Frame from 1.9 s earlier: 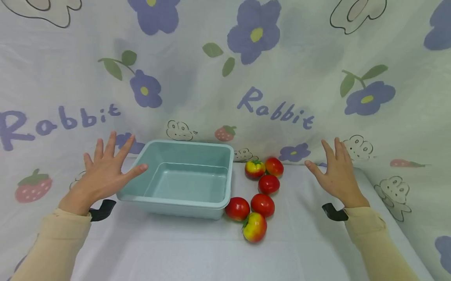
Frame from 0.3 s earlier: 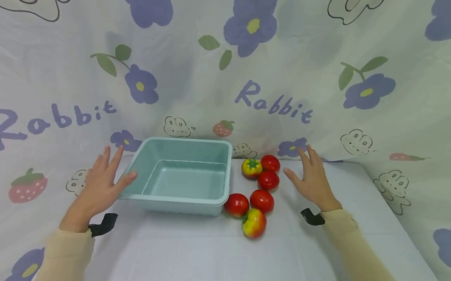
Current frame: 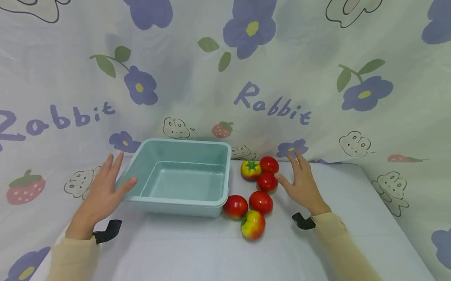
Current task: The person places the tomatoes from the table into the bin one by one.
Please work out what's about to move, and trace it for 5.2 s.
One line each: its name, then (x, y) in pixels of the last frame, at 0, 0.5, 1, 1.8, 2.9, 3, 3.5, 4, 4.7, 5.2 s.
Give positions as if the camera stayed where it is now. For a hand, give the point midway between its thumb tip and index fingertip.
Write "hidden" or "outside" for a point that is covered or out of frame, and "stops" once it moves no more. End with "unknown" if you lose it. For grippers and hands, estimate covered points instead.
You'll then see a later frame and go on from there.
red tomato with yellow top: (267, 183) (267, 183) (267, 183) (266, 183) (265, 183) (265, 183) (267, 177) (266, 174) (259, 169) (249, 169)
left hand: (117, 166) (118, 169) (123, 173) (123, 177) stops
right hand: (275, 166) (264, 172) (260, 177) (260, 184) (261, 184) (261, 184) (263, 179) (262, 176) (255, 172) (245, 171)

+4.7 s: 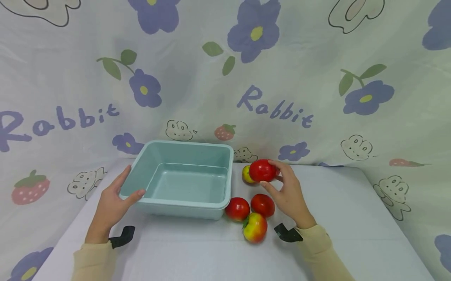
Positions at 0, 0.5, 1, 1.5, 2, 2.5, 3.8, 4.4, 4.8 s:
red tomato with yellow top: (262, 171) (252, 171) (240, 172) (227, 174) (218, 177) (211, 180) (207, 181) stops
right hand: (258, 174) (247, 173) (235, 174) (221, 177) (211, 179) (205, 182) (226, 169) (241, 163) (245, 164)

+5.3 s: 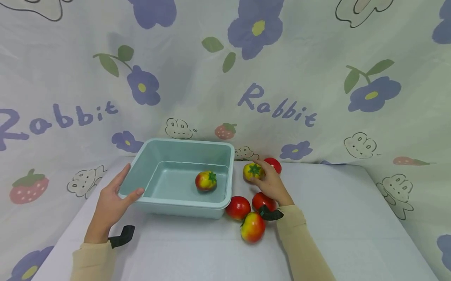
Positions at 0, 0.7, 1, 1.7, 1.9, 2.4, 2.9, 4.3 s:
yellow-topped tomato with green stem: (253, 173) (252, 176) (252, 176) (253, 172) (255, 167) (253, 161) (239, 167) (172, 196)
right hand: (245, 170) (243, 176) (243, 177) (244, 172) (245, 167) (243, 162) (227, 169) (213, 178)

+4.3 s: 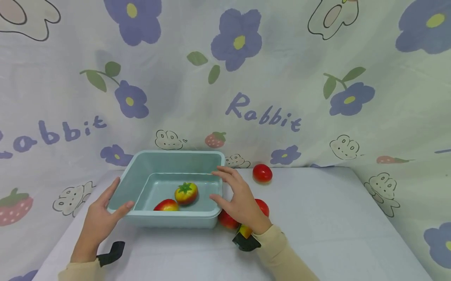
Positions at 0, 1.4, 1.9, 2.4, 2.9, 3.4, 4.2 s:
red tomato: (262, 174) (262, 174) (262, 174) (262, 173) (263, 174) (265, 170) (256, 161)
right hand: (203, 186) (254, 166) (255, 172) (254, 175) (256, 174) (259, 170) (250, 162)

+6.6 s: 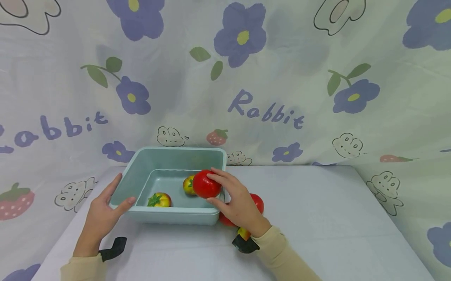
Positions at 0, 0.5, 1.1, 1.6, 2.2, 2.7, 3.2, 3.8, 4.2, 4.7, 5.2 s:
red tomato: (207, 184) (202, 207) stops
red tomato: (257, 204) (257, 204) (257, 204) (257, 204) (257, 204) (257, 204) (246, 207) (247, 206) (248, 201) (246, 192) (240, 184)
right hand: (199, 189) (202, 187) (224, 174) (238, 179) (244, 191) (246, 200) (244, 206) (244, 205) (244, 199) (243, 191) (237, 183)

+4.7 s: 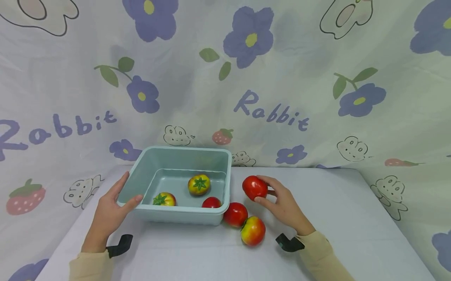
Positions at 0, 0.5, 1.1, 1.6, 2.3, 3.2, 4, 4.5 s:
red tomato: (254, 188) (249, 181) (238, 176) (227, 175) (216, 180) (167, 179) stops
right hand: (248, 190) (242, 182) (230, 178) (219, 177) (209, 183) (209, 186) (224, 180) (224, 186)

